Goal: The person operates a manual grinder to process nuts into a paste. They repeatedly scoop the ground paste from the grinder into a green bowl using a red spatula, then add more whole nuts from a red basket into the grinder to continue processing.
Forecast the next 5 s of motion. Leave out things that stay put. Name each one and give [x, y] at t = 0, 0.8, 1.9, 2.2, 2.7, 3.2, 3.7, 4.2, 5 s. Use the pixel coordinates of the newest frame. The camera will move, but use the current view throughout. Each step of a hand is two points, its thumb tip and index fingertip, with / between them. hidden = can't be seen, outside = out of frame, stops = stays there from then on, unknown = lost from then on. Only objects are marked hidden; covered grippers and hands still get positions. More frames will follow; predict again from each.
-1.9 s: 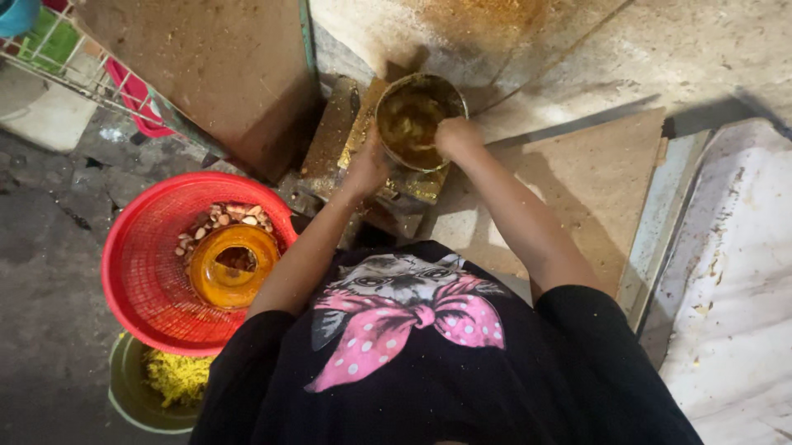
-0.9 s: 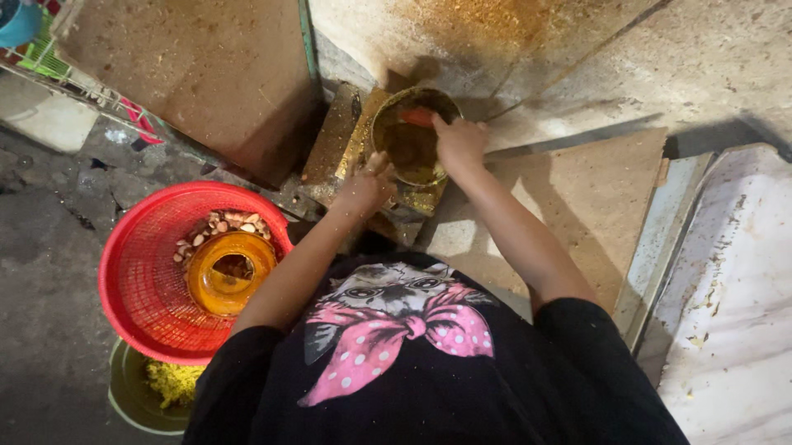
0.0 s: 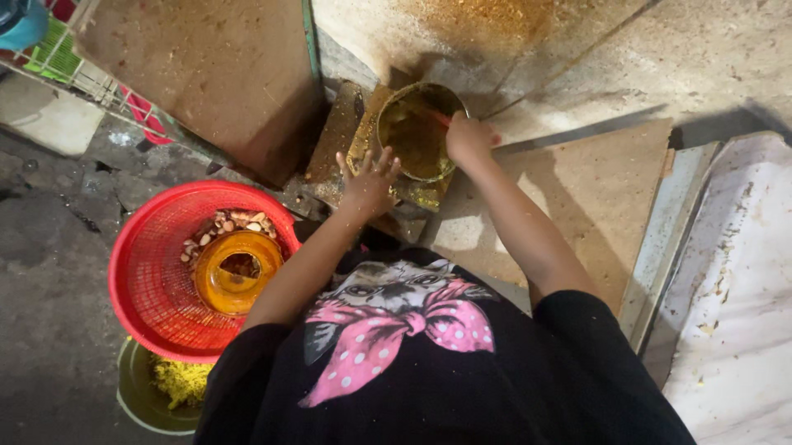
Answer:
red spatula: [444, 121] [424, 145] hidden hidden [423, 164] [449, 141] [451, 122] [412, 129] [438, 101]
left hand: [391, 201]/[397, 158] [387, 199]/[398, 160] [389, 203]/[400, 162] [394, 204]/[399, 161] [386, 200]/[399, 161] [382, 196]/[401, 162] [394, 206]/[398, 158] [388, 218]/[397, 164] [394, 210]/[399, 161]
right hand: [456, 126]/[459, 127] [440, 147]/[441, 147] [449, 163]/[449, 163] [435, 173]/[437, 174] [430, 160]/[439, 165] [466, 150]/[475, 152] [465, 137]/[456, 130] [417, 127]/[418, 125] [451, 112]/[450, 96]

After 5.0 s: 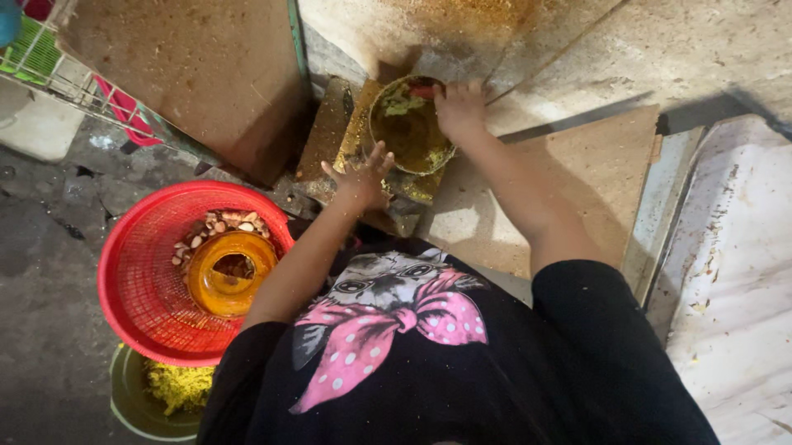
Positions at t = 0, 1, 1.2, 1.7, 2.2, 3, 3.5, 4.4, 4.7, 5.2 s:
red spatula: [429, 93] [411, 154] [426, 147] [428, 146] [433, 133] [446, 109] [418, 109] hidden hidden [419, 129]
left hand: [387, 205]/[391, 155] [386, 208]/[391, 152] [388, 208]/[392, 150] [385, 206]/[392, 153] [385, 205]/[392, 154] [381, 197]/[387, 150] [380, 204]/[385, 148] [375, 197]/[383, 148] [371, 187]/[382, 147] [371, 188]/[383, 148]
right hand: [443, 104]/[441, 88] [419, 158]/[425, 158] [442, 143]/[445, 146] [440, 145]/[450, 154] [444, 146]/[447, 170] [439, 112]/[443, 113] [412, 130]/[414, 128] [421, 151]/[421, 154] [402, 152]/[409, 156] [439, 144]/[440, 148]

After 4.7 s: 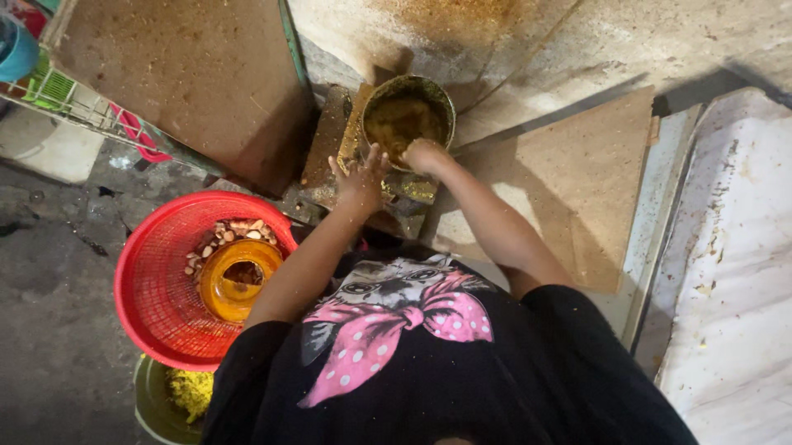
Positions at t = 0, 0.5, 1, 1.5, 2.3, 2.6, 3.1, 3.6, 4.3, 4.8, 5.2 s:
red spatula: hidden [418, 135] [443, 110] hidden hidden hidden hidden [418, 140] [415, 105] [415, 85] [416, 93]
left hand: [374, 195]/[383, 155] [375, 196]/[384, 156] [375, 200]/[385, 155] [380, 213]/[386, 156] [378, 209]/[385, 156] [377, 207]/[385, 157] [377, 202]/[385, 154] [381, 204]/[385, 157] stops
right hand: [404, 159]/[411, 162] [438, 149]/[440, 152] [453, 132]/[448, 126] [411, 110]/[408, 113] [433, 137]/[437, 135] [421, 157]/[422, 160] [403, 158]/[408, 163] [431, 135]/[437, 138] [414, 111]/[411, 114] [428, 91]/[433, 88] [437, 147]/[438, 148]

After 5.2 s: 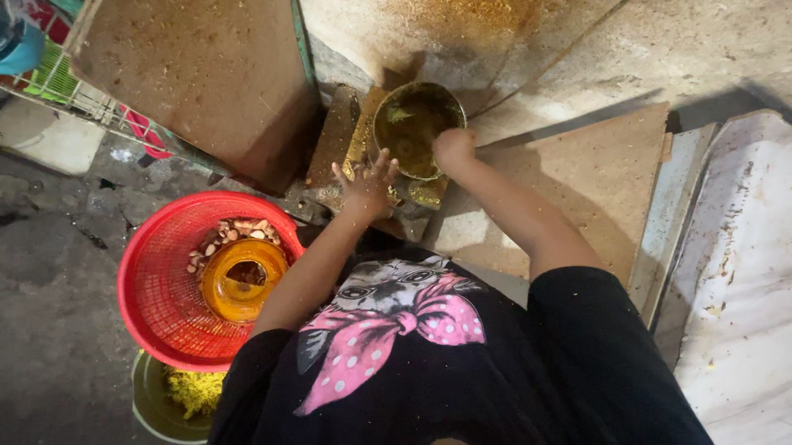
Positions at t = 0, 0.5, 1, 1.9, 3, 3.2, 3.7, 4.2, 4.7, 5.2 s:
red spatula: [429, 97] [430, 108] [431, 119] [432, 101] hidden hidden [449, 109] [411, 125] [417, 131] [423, 137]
left hand: [387, 215]/[394, 162] [386, 196]/[398, 165] [386, 208]/[398, 165] [387, 220]/[395, 161] [392, 207]/[397, 158] [389, 212]/[395, 159] [392, 218]/[397, 160] [389, 215]/[397, 163] [389, 206]/[398, 161] [388, 197]/[398, 161]
right hand: [447, 151]/[448, 153] [415, 163]/[427, 167] [449, 134]/[447, 130] [446, 108]/[440, 109] [435, 173]/[435, 172] [413, 163]/[420, 169] [458, 126]/[462, 129] [425, 142]/[420, 139] [454, 128]/[457, 132] [433, 177]/[436, 175]

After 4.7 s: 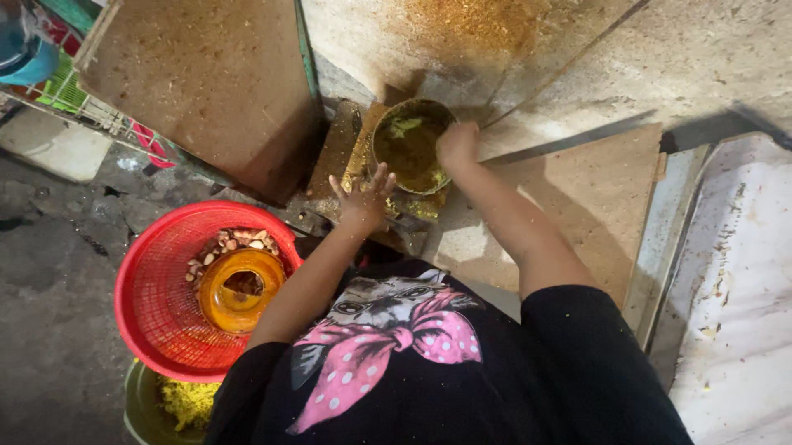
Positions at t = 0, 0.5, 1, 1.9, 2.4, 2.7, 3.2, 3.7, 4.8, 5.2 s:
red spatula: [411, 144] [417, 151] [423, 157] [410, 126] [411, 141] [411, 149] [412, 162] [432, 172] [411, 161] [405, 158]
right hand: [448, 142]/[451, 145] [427, 190]/[430, 188] [443, 165]/[444, 168] [405, 148]/[401, 146] [435, 148]/[442, 150] [423, 180]/[432, 181] [428, 168]/[429, 171] [445, 183]/[448, 170] [428, 179]/[430, 181] [424, 163]/[429, 166]

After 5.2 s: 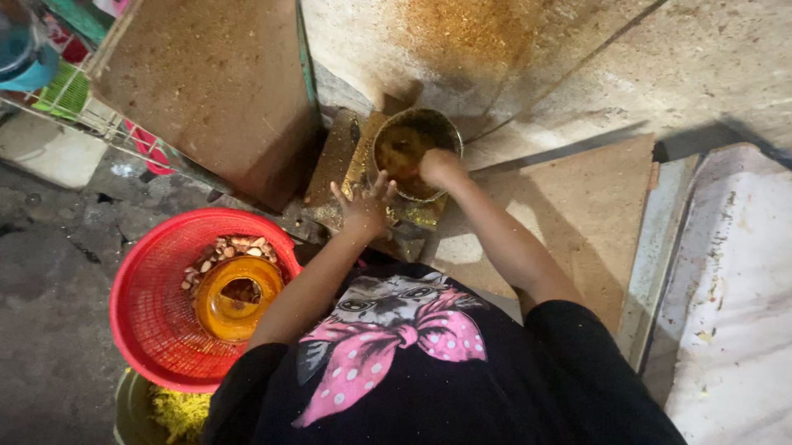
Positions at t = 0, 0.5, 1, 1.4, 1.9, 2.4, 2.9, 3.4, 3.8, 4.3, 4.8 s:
red spatula: [406, 164] [408, 146] [427, 122] [431, 125] [435, 128] [440, 132] [412, 162] [411, 164] [410, 166] [409, 168] [434, 175]
right hand: [424, 170]/[430, 173] [414, 149]/[413, 145] [440, 135]/[444, 129] [430, 182]/[429, 185] [403, 171]/[411, 178] [449, 147]/[439, 125] [418, 172]/[420, 166] [441, 176]/[444, 175] [407, 187]/[412, 185] [423, 173]/[428, 170] [449, 199]/[443, 171]

